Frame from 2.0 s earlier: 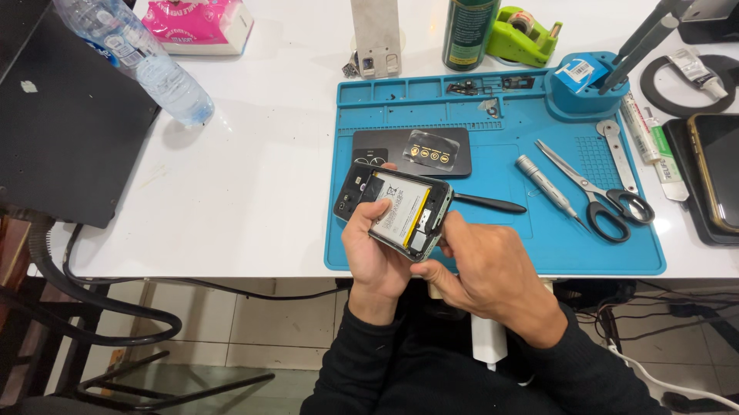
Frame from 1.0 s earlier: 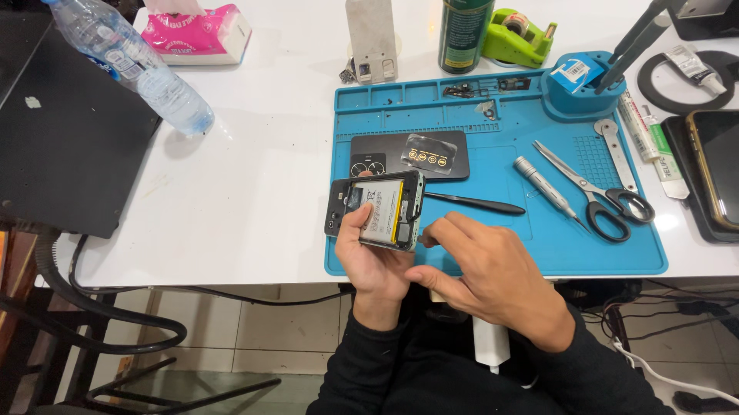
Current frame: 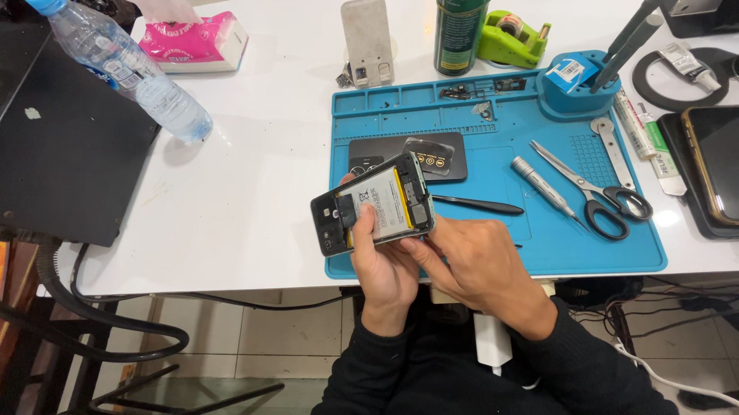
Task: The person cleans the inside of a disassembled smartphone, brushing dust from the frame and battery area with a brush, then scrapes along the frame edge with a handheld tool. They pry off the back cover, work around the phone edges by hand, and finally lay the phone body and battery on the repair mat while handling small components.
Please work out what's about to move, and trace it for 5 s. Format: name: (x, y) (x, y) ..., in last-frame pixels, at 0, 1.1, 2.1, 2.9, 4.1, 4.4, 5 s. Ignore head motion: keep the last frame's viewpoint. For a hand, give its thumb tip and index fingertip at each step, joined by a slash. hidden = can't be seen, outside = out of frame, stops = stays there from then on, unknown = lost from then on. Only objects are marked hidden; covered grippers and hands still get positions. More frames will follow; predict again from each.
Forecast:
opened phone body with battery: (372, 205) (411, 206) (389, 206) (387, 201) (430, 281) (401, 286) (356, 209)
black phone inner frame cover: (335, 219) (374, 200) hidden hidden (440, 330) (384, 328) hidden
small phone speaker module: (416, 202) (445, 221) hidden hidden (428, 207) hidden hidden
left hand: (363, 208)/(359, 174) (394, 196)/(406, 158) (369, 194)/(400, 190) (373, 192)/(381, 158) (453, 283)/(455, 281) (421, 285)/(417, 265) (381, 214)/(362, 195)
right hand: (404, 249)/(422, 241) (407, 257)/(414, 239) (484, 262)/(468, 234) (470, 214)/(477, 201) (465, 224)/(451, 217) (461, 220)/(456, 205) (440, 243)/(425, 217)

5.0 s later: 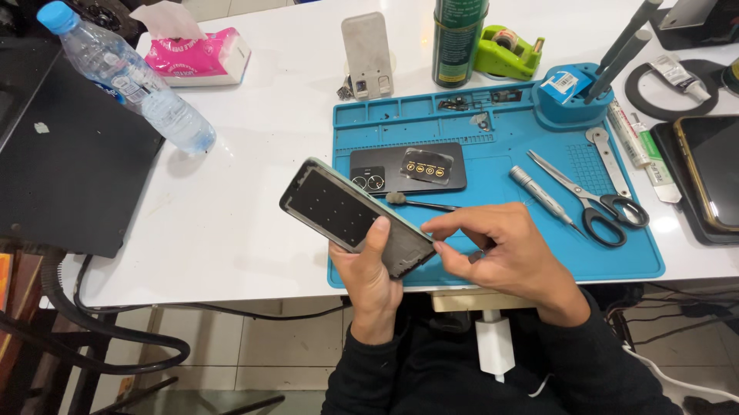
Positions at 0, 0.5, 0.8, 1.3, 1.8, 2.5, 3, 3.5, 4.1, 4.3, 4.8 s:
opened phone body with battery: (358, 219) (360, 227) (367, 228) (370, 236) (352, 241) (422, 250) (430, 249) (386, 252) (322, 266) (329, 262) (324, 267)
thin L-shaped frame strip: hidden hidden hidden (445, 246) (462, 229) (495, 264) (481, 262) (467, 261) stops
small phone speaker module: hidden hidden hidden hidden hidden hidden hidden hidden (404, 303) (412, 297) (419, 281)
left hand: (383, 224)/(363, 205) (395, 230)/(373, 215) (408, 240)/(388, 220) (418, 248)/(404, 230) (360, 252)/(356, 230) (447, 272)/(434, 237) (463, 274)/(447, 233) (390, 264)/(388, 218) (282, 292)/(332, 220) (288, 281)/(336, 213) (284, 291)/(324, 219)
right hand: (441, 251)/(426, 226) (441, 257)/(426, 236) (438, 259)/(421, 239) (442, 252)/(437, 235) (462, 239)/(462, 224) (465, 259)/(462, 242) (473, 251)/(467, 242) (449, 281)/(445, 248) (403, 332)/(404, 260) (403, 324)/(407, 257) (424, 308)/(413, 260)

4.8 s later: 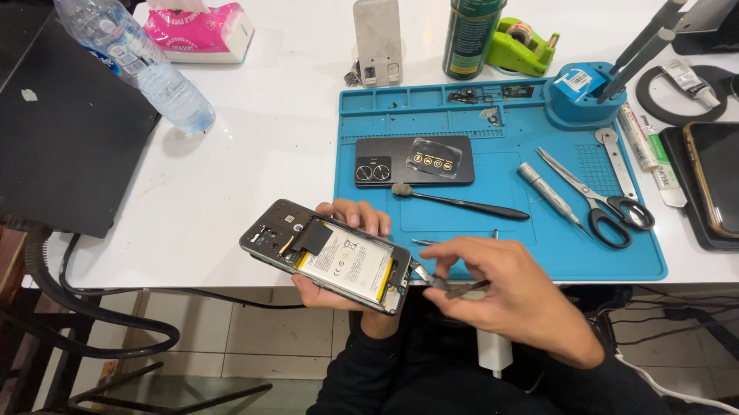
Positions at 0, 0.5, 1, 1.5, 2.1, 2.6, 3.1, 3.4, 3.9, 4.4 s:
opened phone body with battery: (327, 256) (325, 262) (344, 261) (386, 240) (400, 227) (348, 205) (311, 191) (333, 202) stops
black phone inner frame cover: (293, 235) (289, 246) (309, 249) (362, 218) (416, 177) (483, 175) (469, 221) (467, 220) (453, 220) (442, 218)
small phone speaker module: (424, 274) (495, 186) (503, 185) stops
left hand: (285, 280)/(329, 207) (297, 299)/(338, 221) (319, 305)/(357, 211) (379, 275)/(372, 190) (390, 253)/(376, 192) (309, 200)/(310, 168) (270, 205)/(275, 199) (321, 209)/(298, 190) (313, 214)/(305, 190) (318, 219)/(314, 190)
right hand: (429, 301)/(420, 253) (501, 197)/(502, 181) (431, 337)/(431, 233) (458, 290)/(460, 235) (492, 239)/(505, 188) (553, 232)/(579, 183) (524, 244)/(532, 193) (519, 245)/(531, 204) (508, 251)/(512, 208) (496, 245)/(496, 192)

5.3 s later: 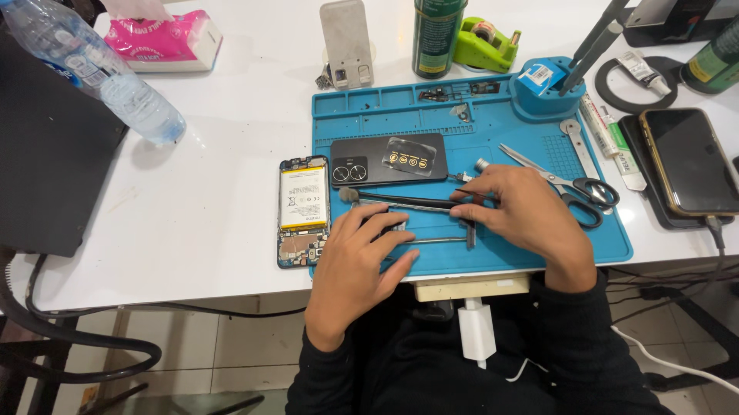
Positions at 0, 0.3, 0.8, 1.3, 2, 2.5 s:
black phone inner frame cover: (421, 224) (417, 228) (410, 227) (421, 209) stops
black-handled cleaning brush: (410, 201) (441, 171) (482, 142) stops
left hand: (412, 256)/(407, 238) (412, 253)/(407, 242) (383, 274)/(374, 242) (399, 241)/(393, 223) (397, 245)/(399, 233) (400, 245)/(402, 232)
right hand: (457, 212)/(457, 199) (490, 185)/(497, 176) (475, 221)/(477, 197) (467, 249)/(465, 235) stops

